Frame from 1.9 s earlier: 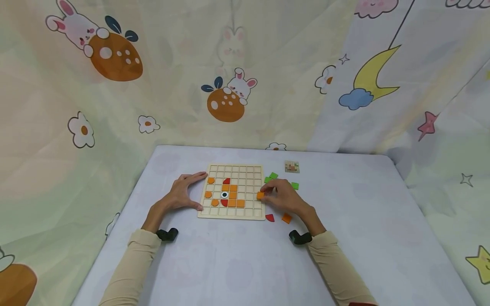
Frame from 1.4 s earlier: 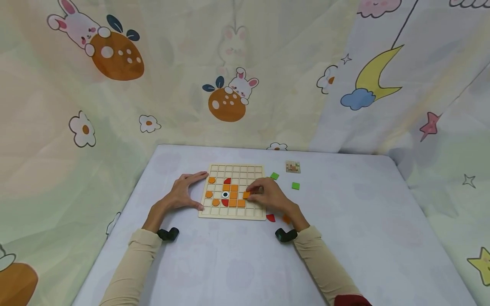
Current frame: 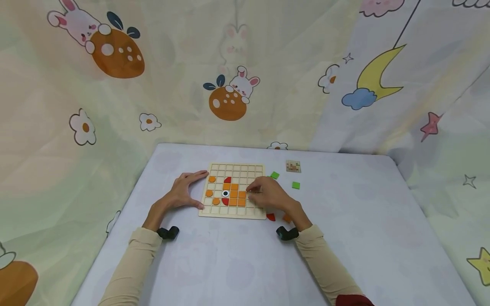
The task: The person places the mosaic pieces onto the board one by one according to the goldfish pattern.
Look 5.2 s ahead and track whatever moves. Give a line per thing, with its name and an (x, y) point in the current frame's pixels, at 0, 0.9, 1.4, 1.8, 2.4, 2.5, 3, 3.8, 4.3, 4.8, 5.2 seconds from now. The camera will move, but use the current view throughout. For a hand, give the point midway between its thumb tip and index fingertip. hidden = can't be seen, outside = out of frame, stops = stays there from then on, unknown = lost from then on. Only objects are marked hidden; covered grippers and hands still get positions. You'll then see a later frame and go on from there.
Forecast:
orange square tile: (287, 218) (288, 216) (267, 190) (247, 187) (245, 187) stops
right hand: (250, 196) (291, 220) (268, 194) (248, 189) (246, 190) (246, 190) (243, 190) (267, 210) (276, 217) (277, 217) (274, 212)

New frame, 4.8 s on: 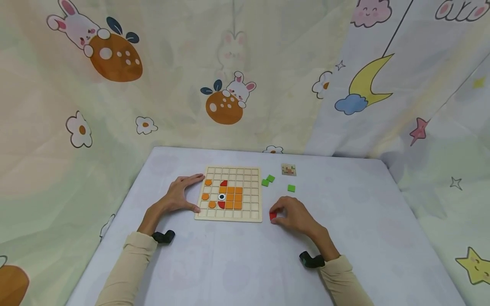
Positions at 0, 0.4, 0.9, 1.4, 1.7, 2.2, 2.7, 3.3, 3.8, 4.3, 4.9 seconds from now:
red quarter-circle tile: (273, 216) (270, 210) (253, 205) (251, 206) (248, 206) stops
green square tile: (291, 188) (291, 188) (291, 188) (291, 188) (291, 188) (291, 188) (291, 188) (291, 188) (285, 189) (259, 182) (254, 184)
right hand: (273, 219) (270, 214) (254, 207) (252, 207) (249, 207) (245, 207) (258, 198) (296, 191) (287, 191) (261, 185) (256, 184)

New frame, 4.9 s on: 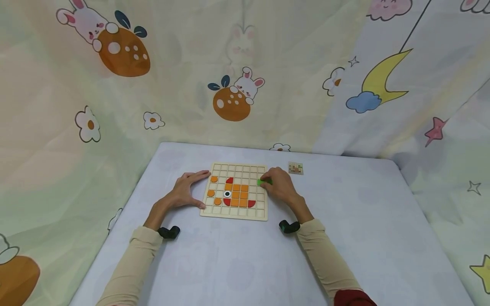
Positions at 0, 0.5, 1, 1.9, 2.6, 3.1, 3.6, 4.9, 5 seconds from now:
green square tile: (277, 177) (277, 177) (277, 177) (283, 181) (258, 180) (253, 182) stops
right hand: (262, 183) (271, 179) (279, 178) (284, 182) (260, 181) (253, 182) (264, 181) (273, 178) (270, 177)

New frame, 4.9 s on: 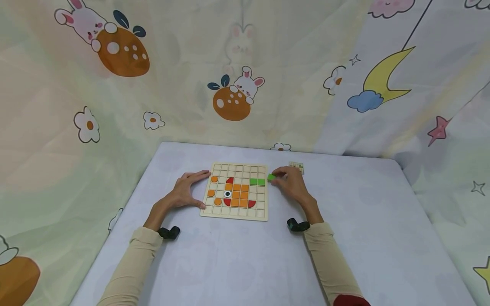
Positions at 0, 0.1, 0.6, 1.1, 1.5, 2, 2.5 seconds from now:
green square tile: (271, 178) (269, 177) (256, 175) stops
right hand: (273, 178) (270, 177) (259, 175) (257, 175) (256, 174) (252, 171) (261, 168)

